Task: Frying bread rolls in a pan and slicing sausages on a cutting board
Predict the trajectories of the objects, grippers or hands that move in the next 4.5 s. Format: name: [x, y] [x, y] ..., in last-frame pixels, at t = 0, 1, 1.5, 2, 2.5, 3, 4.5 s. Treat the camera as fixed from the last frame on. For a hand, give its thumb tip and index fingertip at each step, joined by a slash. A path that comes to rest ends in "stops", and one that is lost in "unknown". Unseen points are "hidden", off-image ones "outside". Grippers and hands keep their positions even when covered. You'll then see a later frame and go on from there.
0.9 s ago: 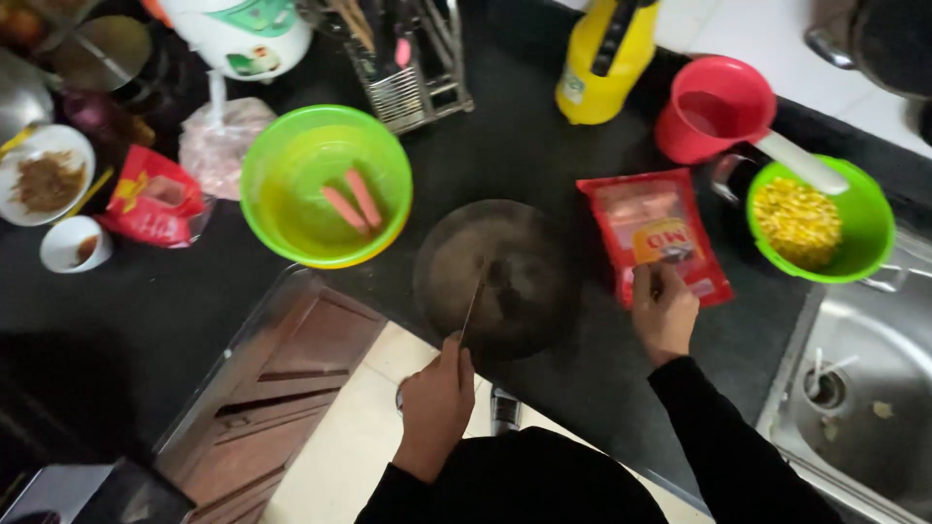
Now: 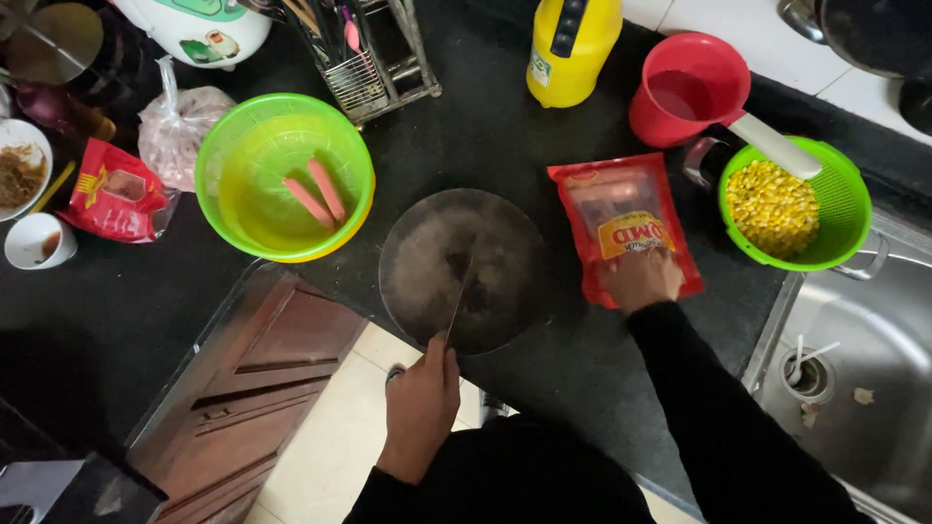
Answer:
kitchen knife: [460, 298] [428, 305] [421, 313] [450, 286] [459, 303] [464, 315] [422, 325]
pink sausage: hidden [481, 269] [459, 278] [461, 277] [462, 277] [460, 278] [464, 285]
left hand: [450, 358]/[447, 339] [425, 363]/[419, 354] [435, 360]/[430, 344] [436, 350]/[432, 325] [442, 361]/[439, 335] [447, 374]/[446, 352] [421, 366]/[416, 351]
right hand: [594, 265]/[619, 230] [478, 284]/[499, 279] [467, 297]/[464, 277] [468, 297]/[466, 281] [471, 299]/[473, 286] [479, 308]/[481, 296] [472, 303]/[485, 303]

